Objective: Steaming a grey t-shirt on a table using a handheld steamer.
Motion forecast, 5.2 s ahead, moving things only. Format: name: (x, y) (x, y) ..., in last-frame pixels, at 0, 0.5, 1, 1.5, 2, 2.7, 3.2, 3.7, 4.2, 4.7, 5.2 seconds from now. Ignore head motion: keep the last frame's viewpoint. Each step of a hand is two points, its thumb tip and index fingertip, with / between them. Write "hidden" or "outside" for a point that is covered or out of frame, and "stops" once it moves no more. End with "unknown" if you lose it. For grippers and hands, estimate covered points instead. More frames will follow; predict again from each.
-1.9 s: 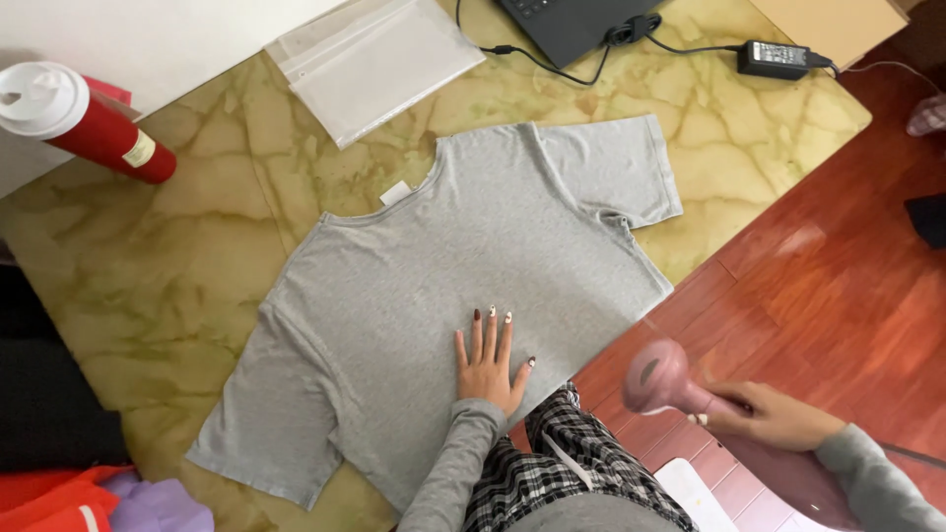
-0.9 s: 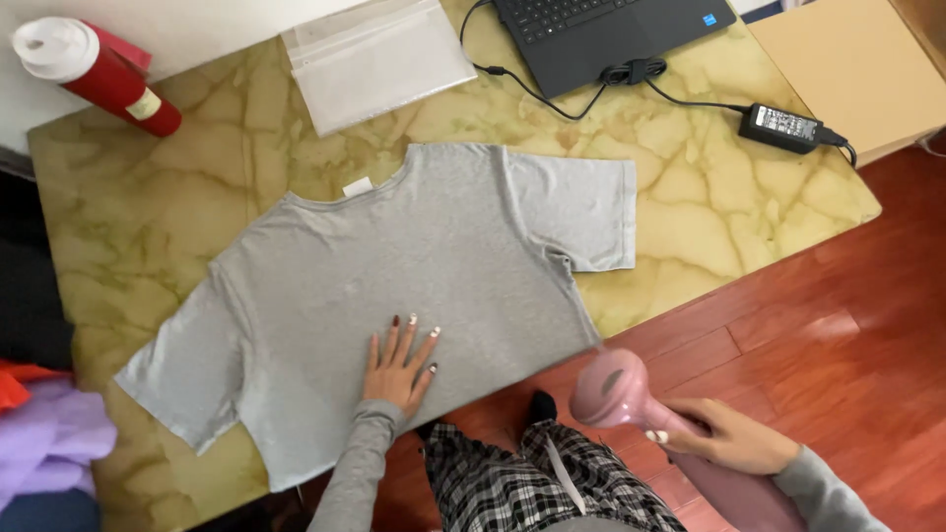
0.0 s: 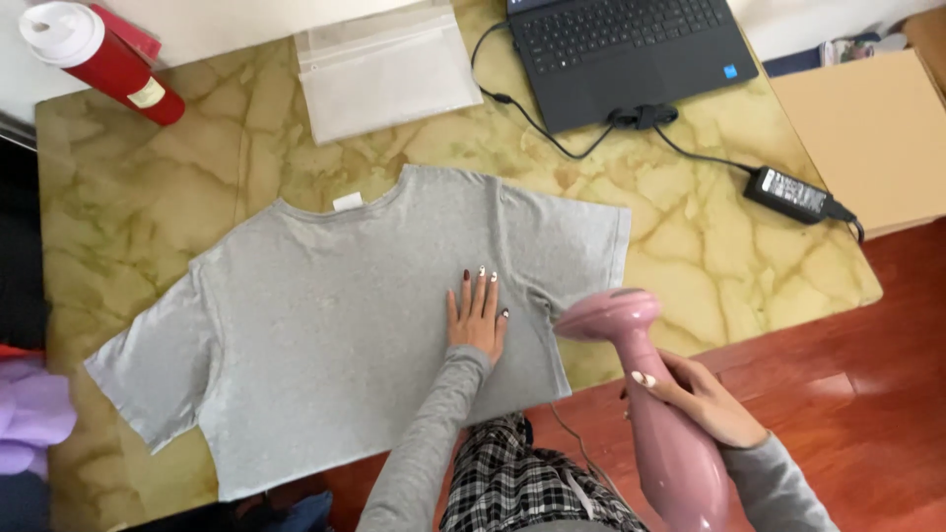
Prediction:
pink handheld steamer: (655, 399) (585, 292) (554, 233) (578, 217) (680, 271) (597, 187) (647, 188) (727, 210) (588, 203) (712, 239) (607, 207)
left hand: (504, 315)/(494, 279) (490, 248)/(485, 212) (487, 208)/(488, 175) stops
right hand: (638, 377)/(620, 363) (562, 273)/(560, 263) (537, 208)/(536, 198) (553, 209)/(543, 196) (664, 267)/(642, 256) (583, 205)/(585, 191) (627, 206)/(634, 197) (703, 230)/(716, 225) (569, 218)/(575, 209) (685, 258)/(696, 251) (584, 225)/(589, 211)

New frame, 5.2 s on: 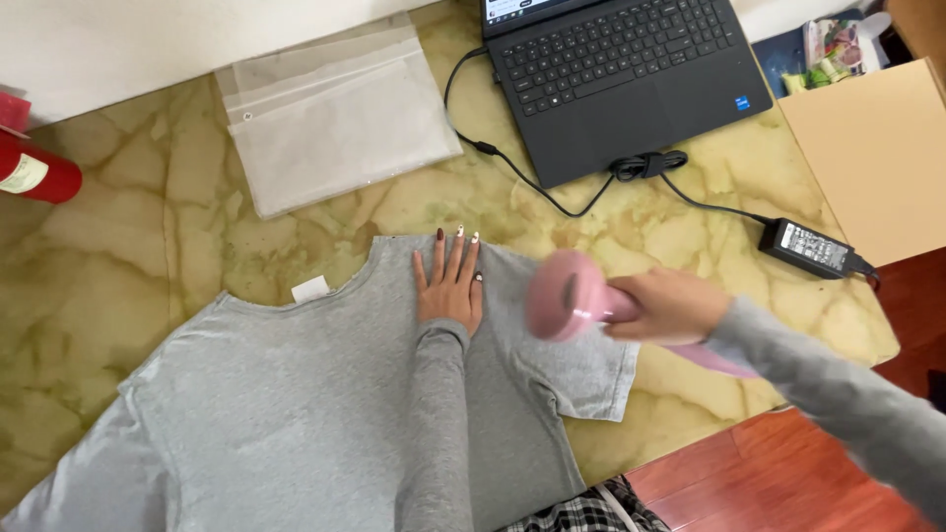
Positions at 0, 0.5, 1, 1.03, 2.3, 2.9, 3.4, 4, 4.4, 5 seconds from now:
pink handheld steamer: (628, 309) (672, 337) (683, 368) (670, 368) (625, 385) (670, 407) (760, 429) (646, 386) (764, 424) (615, 378)
right hand: (605, 337)/(604, 306) (646, 361)/(653, 335) (657, 395)/(656, 358) (644, 395)/(646, 360) (599, 411)/(606, 383) (645, 436)/(647, 402) (717, 446)/(725, 441) (620, 410)/(623, 386) (718, 449)/(717, 420) (593, 401)/(592, 381)

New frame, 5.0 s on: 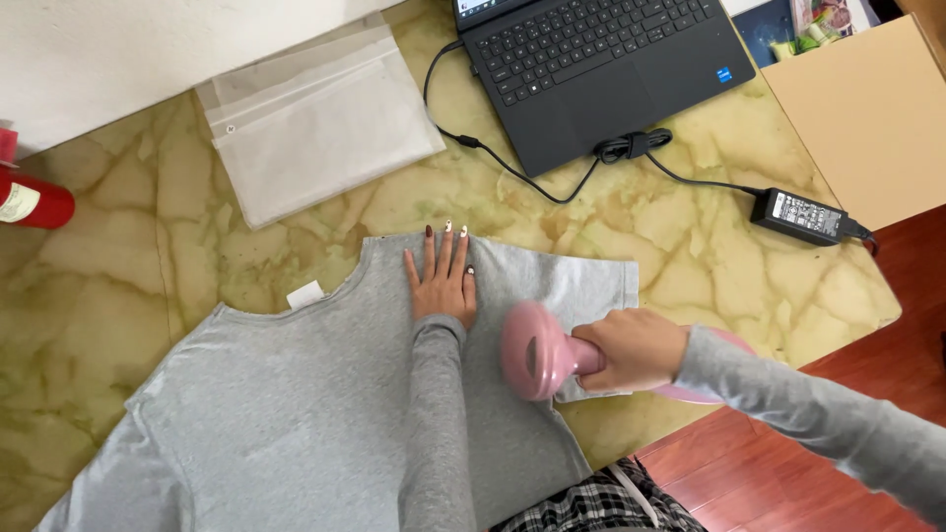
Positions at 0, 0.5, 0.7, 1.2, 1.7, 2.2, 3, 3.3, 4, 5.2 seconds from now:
pink handheld steamer: (609, 358) (711, 376) (752, 385) (613, 355) (735, 367) (636, 337) (746, 357) (664, 315) (689, 311) (643, 272)
right hand: (588, 382)/(587, 363) (676, 402)/(679, 381) (704, 411)/(707, 390) (586, 384)/(588, 360) (691, 394)/(694, 372) (600, 368)/(603, 344) (703, 388)/(711, 363) (626, 347)/(629, 319) (657, 342)/(660, 318) (616, 300)/(622, 276)

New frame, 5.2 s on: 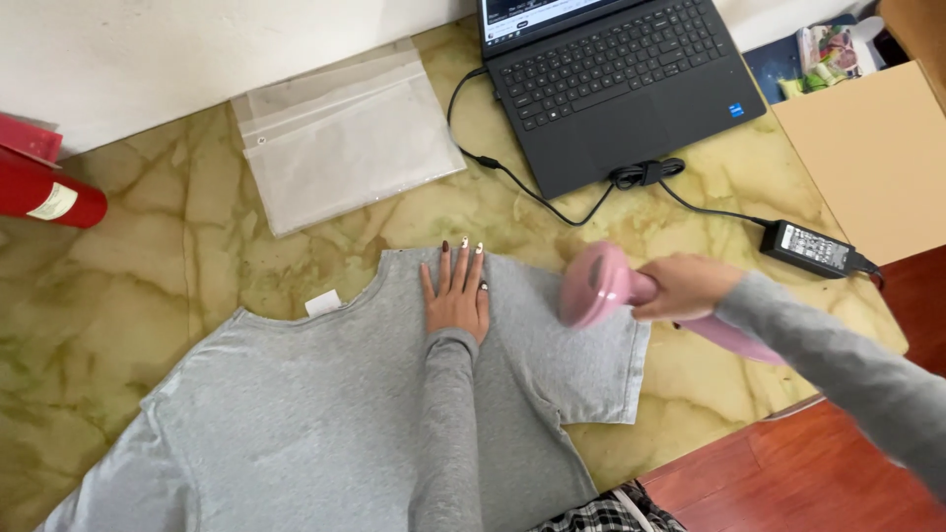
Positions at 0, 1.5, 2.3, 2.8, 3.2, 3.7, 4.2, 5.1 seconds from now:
pink handheld steamer: (658, 297) (752, 366) (634, 363) (747, 390) (618, 384) (739, 415) (623, 372) (736, 397)
right hand: (630, 324)/(636, 300) (704, 385)/(714, 362) (609, 386)/(610, 361) (702, 414)/(708, 389) (597, 413)/(597, 379) (699, 440)/(698, 418) (600, 401)/(601, 376) (693, 411)/(699, 410)

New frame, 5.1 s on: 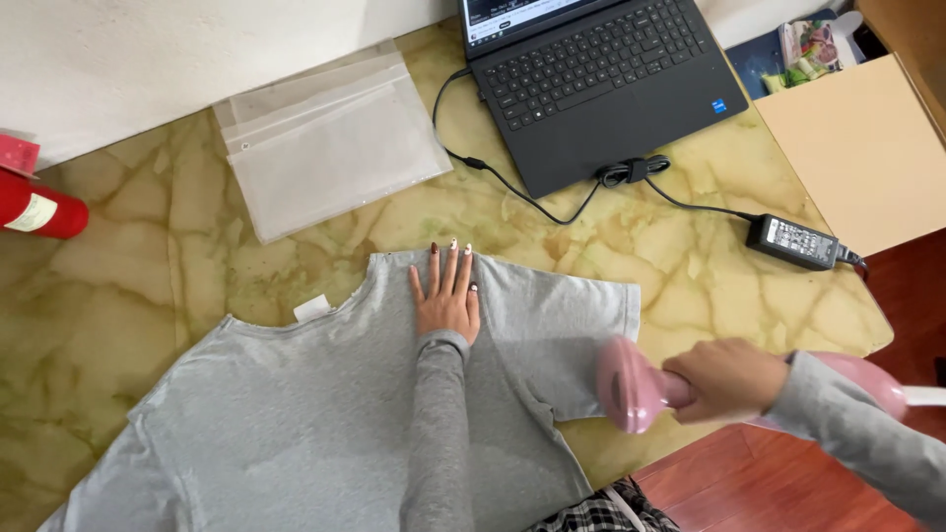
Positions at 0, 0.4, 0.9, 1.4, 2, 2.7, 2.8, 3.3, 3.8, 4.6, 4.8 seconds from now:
pink handheld steamer: (724, 390) (602, 345) (748, 368) (596, 302) (693, 314) (596, 306) (588, 307) (717, 357) (627, 361) (745, 435) (736, 410)
right hand: (682, 405)/(689, 404) (577, 371)/(582, 347) (699, 392)/(702, 370) (565, 328)/(571, 303) (653, 340)/(662, 321) (561, 332)/(570, 309) (554, 331)/(566, 312) (684, 378)/(690, 359) (594, 385)/(603, 361) (704, 458)/(705, 428) (687, 423)/(696, 420)

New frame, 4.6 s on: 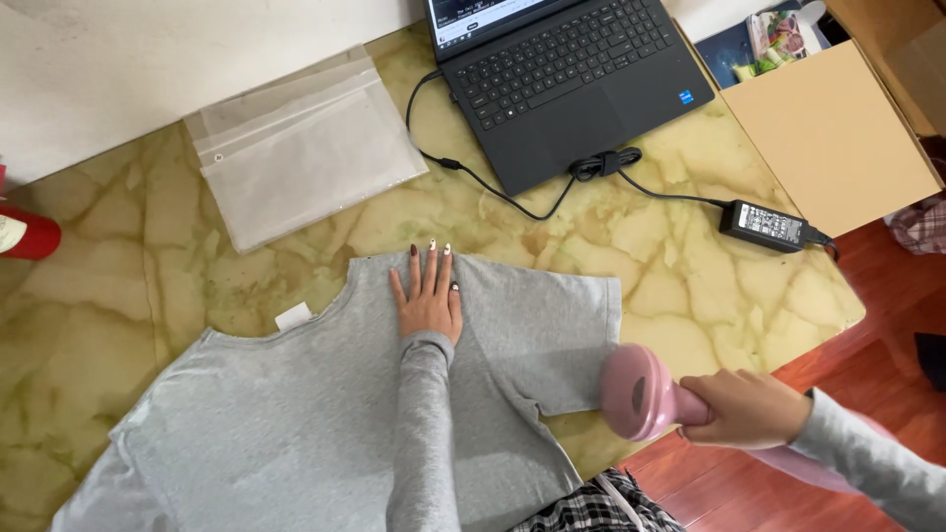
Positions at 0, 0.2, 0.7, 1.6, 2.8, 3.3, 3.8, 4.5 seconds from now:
pink handheld steamer: (724, 414) (714, 389) (610, 366) (576, 342) (549, 275) (657, 291) (657, 296) (647, 329)
right hand: (686, 438)/(687, 409) (668, 405)/(676, 402) (585, 390)/(591, 366) (553, 369)/(558, 346) (529, 301)/(535, 282) (632, 319)/(636, 299) (606, 321)/(614, 300) (621, 362)/(622, 337)

